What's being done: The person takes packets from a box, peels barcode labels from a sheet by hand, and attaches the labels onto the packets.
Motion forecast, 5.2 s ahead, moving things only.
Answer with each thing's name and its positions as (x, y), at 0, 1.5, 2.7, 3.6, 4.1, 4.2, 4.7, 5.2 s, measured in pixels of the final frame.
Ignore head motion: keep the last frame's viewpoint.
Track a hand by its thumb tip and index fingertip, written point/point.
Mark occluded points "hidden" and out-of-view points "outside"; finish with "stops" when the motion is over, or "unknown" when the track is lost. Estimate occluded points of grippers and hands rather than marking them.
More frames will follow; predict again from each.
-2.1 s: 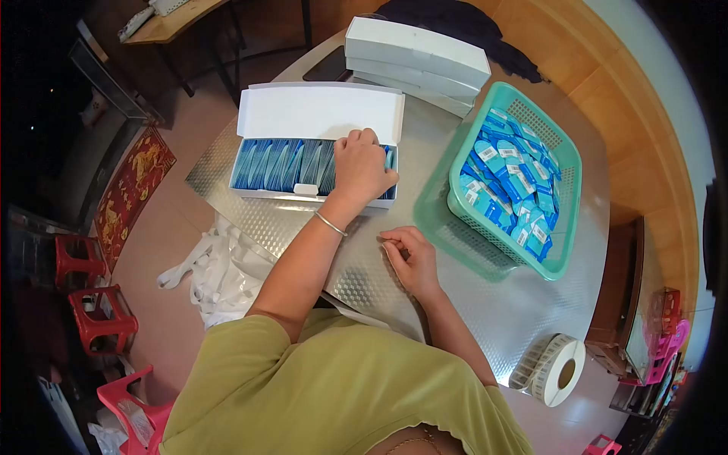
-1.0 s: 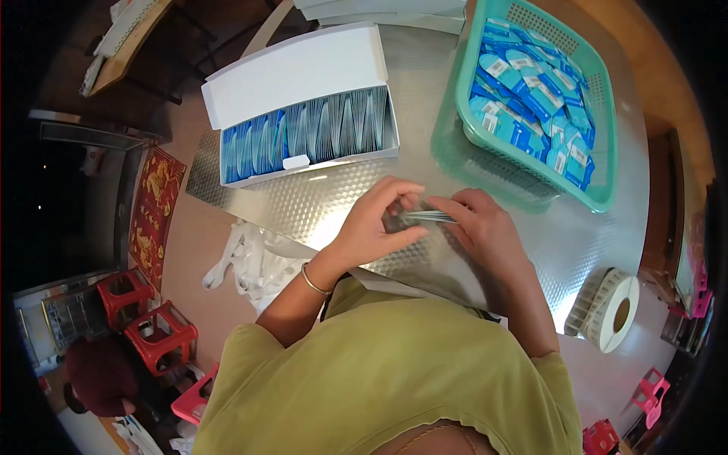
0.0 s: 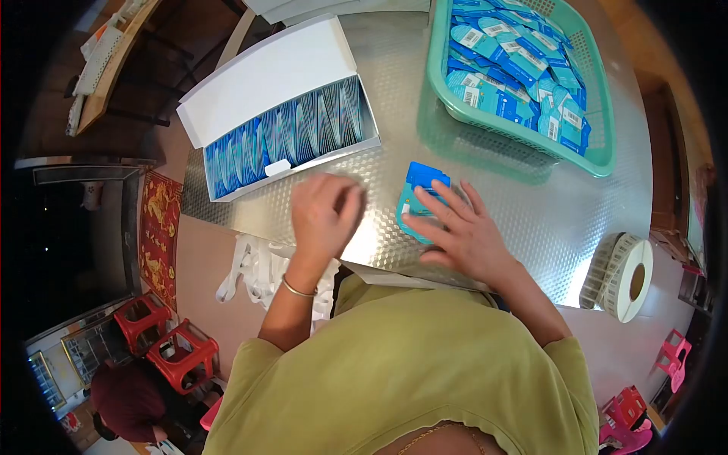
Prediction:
stack of blue packets: (421, 202) (428, 213) (435, 213) stops
blue and teal packet: hidden (459, 230) (485, 237) (489, 221) stops
white barcode label sheet: (409, 280) (409, 280) (409, 280) (409, 280) (435, 280) (435, 284) (438, 295) (439, 288)
left hand: (357, 188)/(352, 188) (403, 286)/(403, 276) (423, 274)/(428, 271) (434, 271)/(434, 262) (388, 307)/(406, 225) (415, 314)/(439, 234) (442, 284)/(449, 287) (447, 282)/(439, 286)
right hand: (429, 254)/(408, 218) (448, 219)/(456, 172) (485, 224)/(496, 203) (478, 255)/(479, 226) (468, 294)/(464, 280) (462, 298)/(456, 283) (461, 294)/(452, 277) (471, 290)/(470, 289)

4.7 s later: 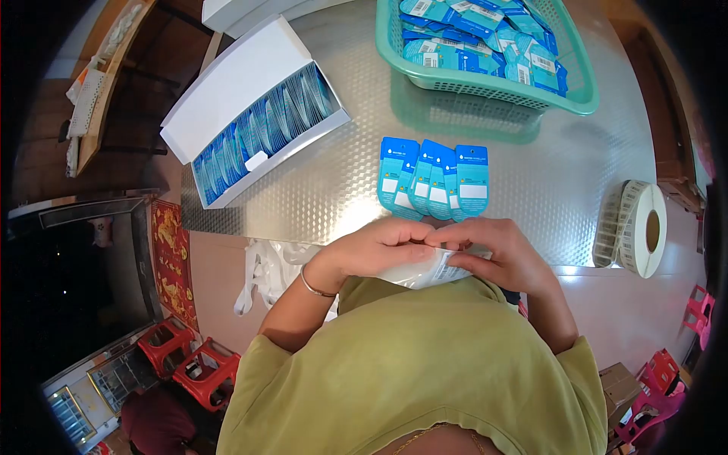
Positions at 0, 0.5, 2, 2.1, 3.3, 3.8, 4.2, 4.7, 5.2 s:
white barcode label sheet: (430, 268) (432, 257) (472, 256) stops
left hand: (430, 254)/(440, 258) (435, 251)/(429, 258) (446, 237)/(439, 235) stops
right hand: (452, 262)/(437, 244) (463, 257)/(459, 255) (481, 190)/(490, 160) (481, 190)/(490, 161) (480, 189)/(489, 164) (481, 190)/(490, 165) (480, 189)/(490, 164) (481, 190)/(493, 157) (478, 192)/(472, 144)

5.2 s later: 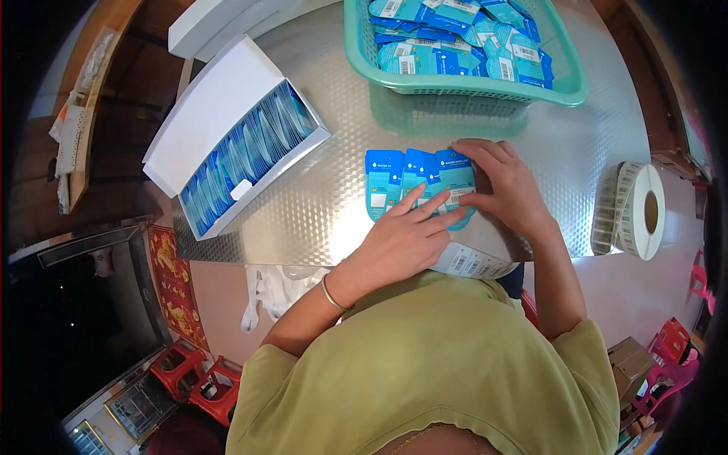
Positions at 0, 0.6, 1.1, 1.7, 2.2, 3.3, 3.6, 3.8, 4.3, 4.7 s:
blue and teal packet: (457, 185) (474, 204) (483, 9) hidden hidden hidden hidden hidden hidden hidden
white barcode label sheet: (470, 263) (460, 271) (454, 271) (428, 265) (423, 269) (466, 266) stops
small barcode sticker: (461, 197) (470, 220) (486, 5) hidden hidden hidden hidden hidden hidden hidden
small barcode sticker: hidden hidden hidden (435, 261) (436, 260) (452, 195) (464, 188) (461, 196) (447, 205) (446, 206)
left hand: (435, 247)/(430, 244) (436, 279)/(436, 270) (432, 274)/(428, 270) (422, 252)/(436, 249) (426, 256)/(430, 254) (430, 259)/(424, 255) stops
right hand: (468, 196)/(458, 148) (483, 195)/(469, 147) (526, 129)/(527, 85) (443, 270)/(426, 241) (444, 267)/(429, 245) (461, 193)/(457, 189) (472, 187)/(465, 180) (470, 193)/(468, 175) (455, 206)/(458, 171) (455, 206)/(458, 173)

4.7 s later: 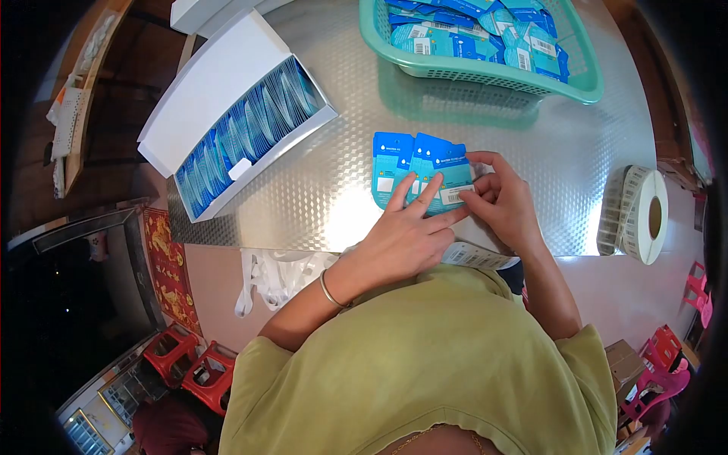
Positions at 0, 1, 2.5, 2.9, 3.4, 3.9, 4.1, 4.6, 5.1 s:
blue and teal packet: (454, 184) (453, 184) (462, 189) (518, 116) (516, 58) stops
white barcode label sheet: (473, 256) (473, 256) (473, 256) (473, 256) (457, 263) (421, 262) (420, 260) (420, 251) (466, 257)
small barcode sticker: (457, 195) (456, 195) (459, 203) (510, 133) (509, 56) stops
left hand: (437, 247)/(435, 242) (437, 249)/(438, 241) (432, 251)/(434, 245) (430, 267)/(437, 258) (442, 259)/(441, 260) (430, 244)/(444, 239) (430, 239)/(443, 237) (426, 231)/(427, 238) (424, 251)/(415, 245)
right hand: (464, 195)/(469, 161) (459, 198)/(465, 171) (468, 192)/(463, 152) (545, 100)/(532, 71) (514, 152)/(506, 107) (447, 253)/(426, 228) (447, 252)/(431, 229) (453, 246)/(447, 236) (464, 176)/(465, 173)

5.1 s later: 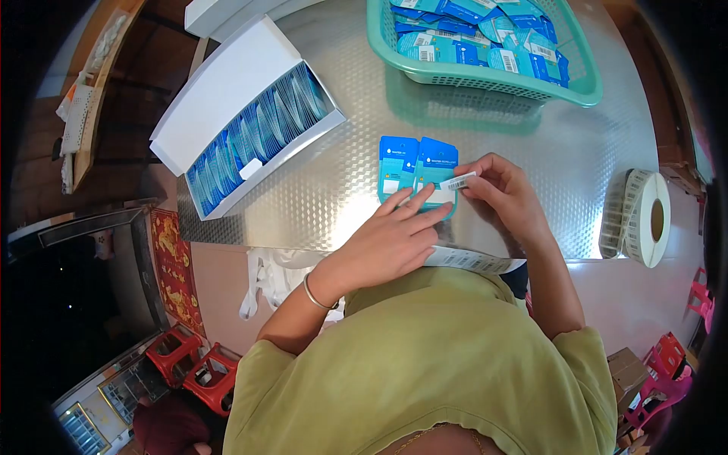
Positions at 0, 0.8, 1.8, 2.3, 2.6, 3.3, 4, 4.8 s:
blue and teal packet: (438, 182) (445, 182) (445, 181) (445, 181) (444, 180) (443, 180) (448, 179) (459, 182)
small barcode sticker: (457, 181) (454, 175) (452, 192) (451, 192) (451, 192) (451, 192) (453, 191) (457, 196)
right hand: (467, 178)/(467, 176) (462, 172)/(466, 170) (461, 190)/(466, 157) (461, 190)/(466, 158) (460, 190)/(466, 158) (456, 193)/(463, 160) (476, 176)/(477, 139) (462, 197)/(451, 147)

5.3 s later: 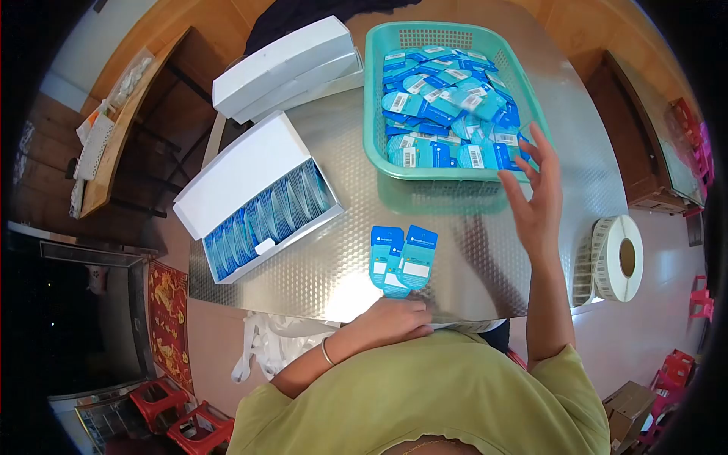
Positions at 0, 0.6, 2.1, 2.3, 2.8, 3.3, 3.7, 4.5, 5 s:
blue and teal packet: (417, 258) (434, 258) (451, 263) stops
white barcode label sheet: (461, 326) (443, 322) (456, 322) stops
small barcode sticker: hidden hidden (454, 260) (460, 265) (456, 273) stops
left hand: (427, 331)/(420, 324) (417, 316)/(418, 315) (425, 317)/(426, 310) stops
right hand: (495, 176)/(516, 133) (432, 300)/(413, 268) (461, 257)/(458, 254) (466, 263)/(463, 259) (461, 272)/(468, 241) (460, 271)/(468, 240) (460, 271)/(469, 242) (458, 275)/(463, 248) (468, 272)/(475, 242)

